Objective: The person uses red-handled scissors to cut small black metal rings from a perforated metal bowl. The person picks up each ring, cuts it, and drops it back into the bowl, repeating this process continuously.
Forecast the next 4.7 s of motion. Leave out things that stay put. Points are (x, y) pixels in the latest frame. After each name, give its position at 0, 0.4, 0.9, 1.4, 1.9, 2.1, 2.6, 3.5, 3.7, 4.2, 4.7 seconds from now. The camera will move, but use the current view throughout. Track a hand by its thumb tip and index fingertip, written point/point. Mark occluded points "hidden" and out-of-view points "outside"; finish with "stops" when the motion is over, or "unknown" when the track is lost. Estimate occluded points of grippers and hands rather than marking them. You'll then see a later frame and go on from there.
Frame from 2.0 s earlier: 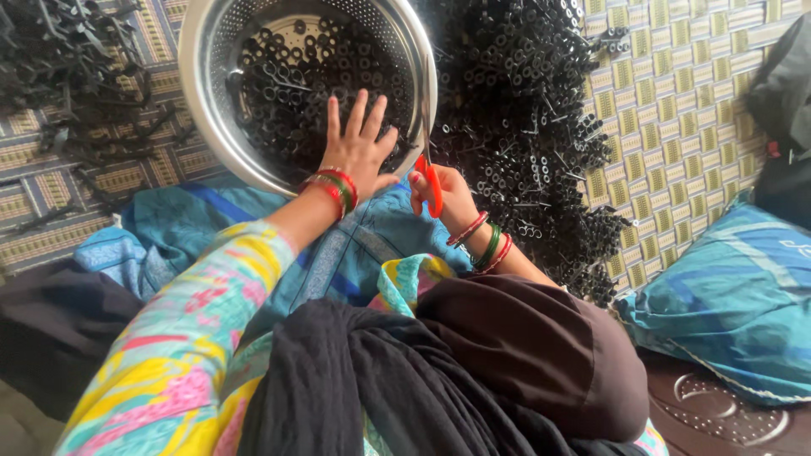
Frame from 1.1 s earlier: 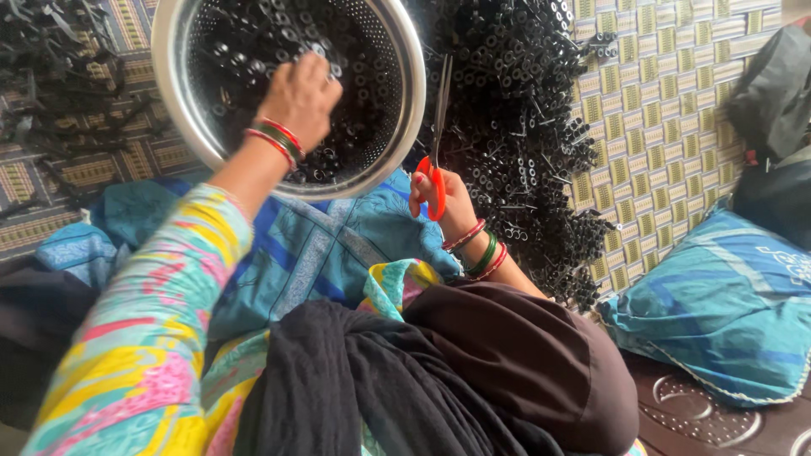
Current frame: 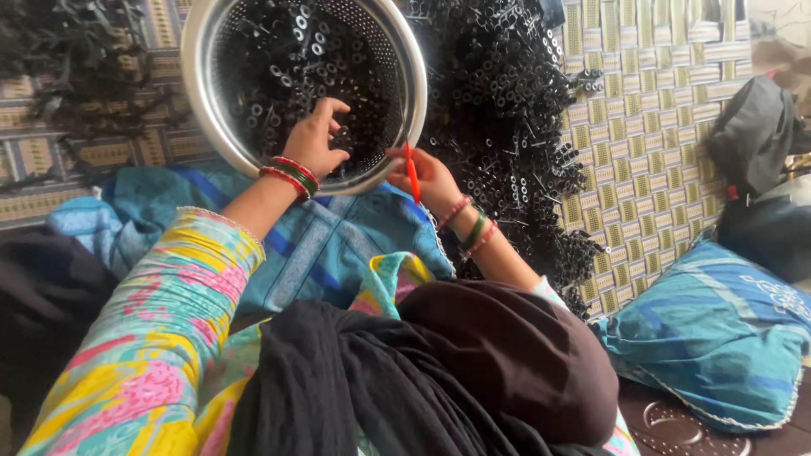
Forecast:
red-handled scissors: (409, 158) (388, 135) (395, 154) (405, 172) (383, 183) (381, 191) (378, 195) (379, 197) (379, 199) (382, 196) (387, 184)
sprig of black rings: hidden (356, 125) (347, 160) (317, 137) (324, 147) (321, 147) (326, 163) (324, 148) (330, 157) (344, 170) (324, 152)
left hand: (360, 148)/(362, 89) (372, 112)/(376, 89) (385, 139)/(379, 131) (346, 115)/(337, 102) (359, 144)/(353, 122) (356, 148)/(348, 129) (359, 170)/(355, 150) (346, 137)/(339, 134) (352, 148)/(346, 141) (361, 163)/(357, 150) (342, 136)/(340, 124)
right hand: (372, 166)/(370, 133) (325, 130)/(340, 125) (323, 145)/(320, 153) (377, 189)/(404, 198) (366, 206)/(399, 199) (366, 216)/(392, 214) (365, 216)/(384, 213) (362, 218)/(392, 220) (364, 221)/(391, 225) (365, 216)/(393, 225) (370, 204)/(377, 218)

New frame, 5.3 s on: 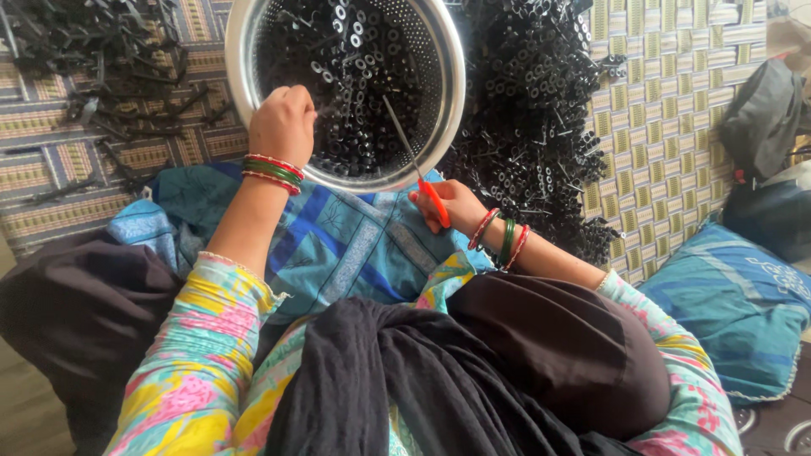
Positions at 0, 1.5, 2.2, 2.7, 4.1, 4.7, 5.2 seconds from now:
red-handled scissors: (419, 176) (420, 176) (413, 126) (404, 146) (406, 177) (409, 177) (408, 187)
sprig of black rings: hidden hidden (374, 148) (359, 130) (367, 152) (363, 131) (367, 145)
right hand: (405, 191)/(414, 212) (408, 190)/(403, 202) (385, 166)/(387, 141) (379, 165)/(379, 170) (392, 201)/(414, 194) (393, 196)/(412, 209) (392, 210)/(415, 208)

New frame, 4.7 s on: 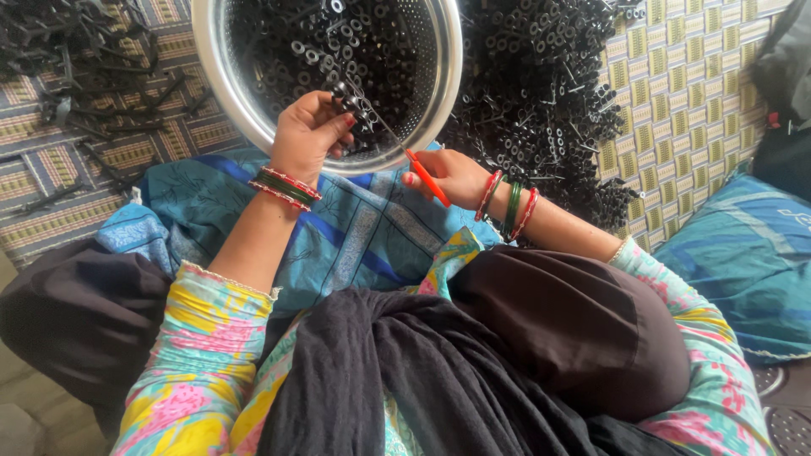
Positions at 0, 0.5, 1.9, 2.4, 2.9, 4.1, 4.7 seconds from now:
sprig of black rings: hidden hidden hidden hidden hidden (341, 111) (358, 124)
left hand: (376, 86)/(370, 74) (387, 110)/(375, 98) outside/(248, 10) (382, 96)/(394, 85) (381, 113)/(335, 83) (379, 103)/(366, 74) (397, 126)/(385, 94)
right hand: (391, 175)/(413, 185) (392, 189)/(417, 184) (397, 168)/(420, 195) (397, 154)/(418, 186) (393, 151)/(414, 182) (397, 189)/(423, 173) (393, 189)/(412, 174)

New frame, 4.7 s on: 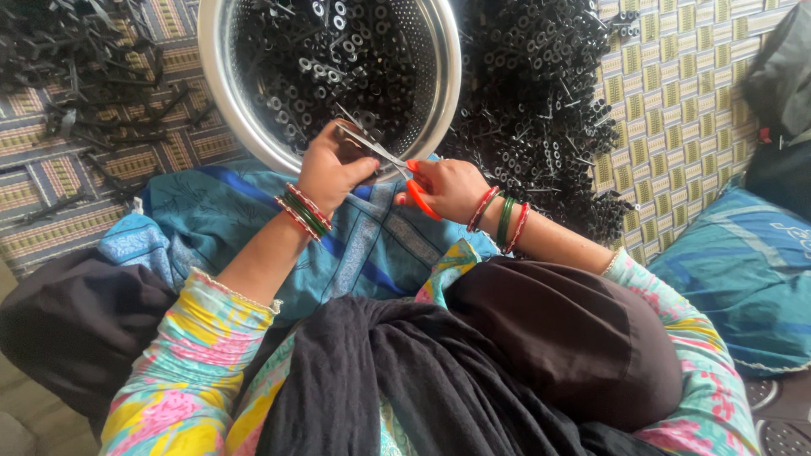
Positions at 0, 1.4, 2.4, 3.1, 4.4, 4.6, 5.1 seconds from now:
sprig of black rings: (359, 138) (355, 135) (375, 170) hidden hidden hidden hidden
sprig of black rings: hidden hidden hidden hidden (349, 125) (355, 132) (368, 151)
left hand: (397, 140)/(386, 109) (389, 131)/(376, 123) (397, 153)/(399, 125) (322, 108)/(275, 66) (387, 125)/(374, 99) (395, 132)/(386, 103) (405, 150)/(403, 125)
right hand: (392, 200)/(411, 185) (392, 204)/(412, 194) (392, 191)/(414, 207) (394, 189)/(420, 209) (394, 199)/(419, 189) stops

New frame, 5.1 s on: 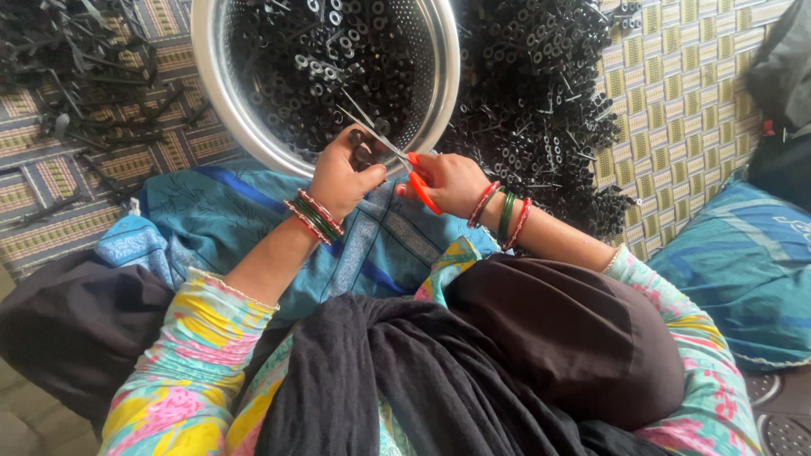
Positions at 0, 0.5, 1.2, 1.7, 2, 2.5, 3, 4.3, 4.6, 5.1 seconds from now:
sprig of black rings: (366, 148) (352, 128) (350, 128) (377, 152) (367, 150) hidden hidden hidden hidden hidden
sprig of black rings: hidden hidden hidden hidden hidden hidden hidden (345, 128) (357, 138) (361, 149)
left hand: (403, 147)/(401, 122) (371, 120)/(370, 102) (384, 126)/(373, 116) (404, 142)/(398, 112) (388, 142)/(389, 111) (366, 127)/(339, 115) (356, 174)/(341, 139) (381, 133)/(370, 112) (396, 141)/(387, 119) (393, 151)/(397, 133)
right hand: (393, 191)/(414, 183) (397, 177)/(409, 191) (395, 196)/(421, 196) (390, 186)/(402, 194) (394, 187)/(415, 203) (396, 177)/(416, 198) (396, 179)/(416, 199) (400, 197)/(420, 190) stops

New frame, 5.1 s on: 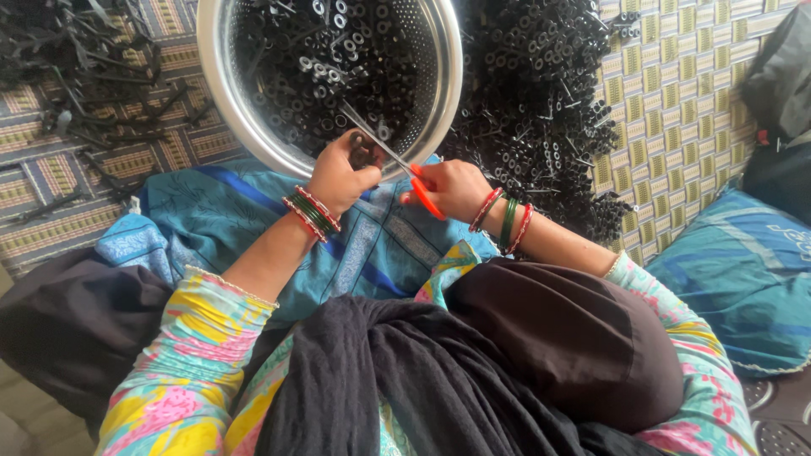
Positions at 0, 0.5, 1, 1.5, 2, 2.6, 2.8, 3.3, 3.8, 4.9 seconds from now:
red-handled scissors: (409, 172) (410, 163) (406, 174) (406, 168) (413, 165) (418, 156) (420, 156) (410, 168) (407, 175) (413, 154)
sprig of black rings: (364, 151) (350, 120) (354, 131) (375, 153) (343, 135) hidden hidden hidden hidden hidden
sprig of black rings: hidden hidden hidden hidden hidden hidden (274, 34) (332, 116) (343, 136) (346, 144)
left hand: (395, 153)/(400, 136) (368, 112)/(367, 104) (375, 131)/(369, 125) (388, 137)/(380, 130) (348, 102)/(344, 100) (287, 27)/outside (271, 20)/(271, 13) (347, 114)/(340, 97) (375, 139)/(361, 123) (370, 137)/(375, 128)
right hand: (397, 193)/(420, 193) (402, 184)/(415, 195) (398, 202)/(425, 200) (396, 190)/(418, 203) (397, 182)/(422, 205) (400, 168)/(418, 199) (402, 167)/(418, 196) (400, 199)/(419, 181) (397, 201)/(420, 190) (397, 178)/(414, 193)

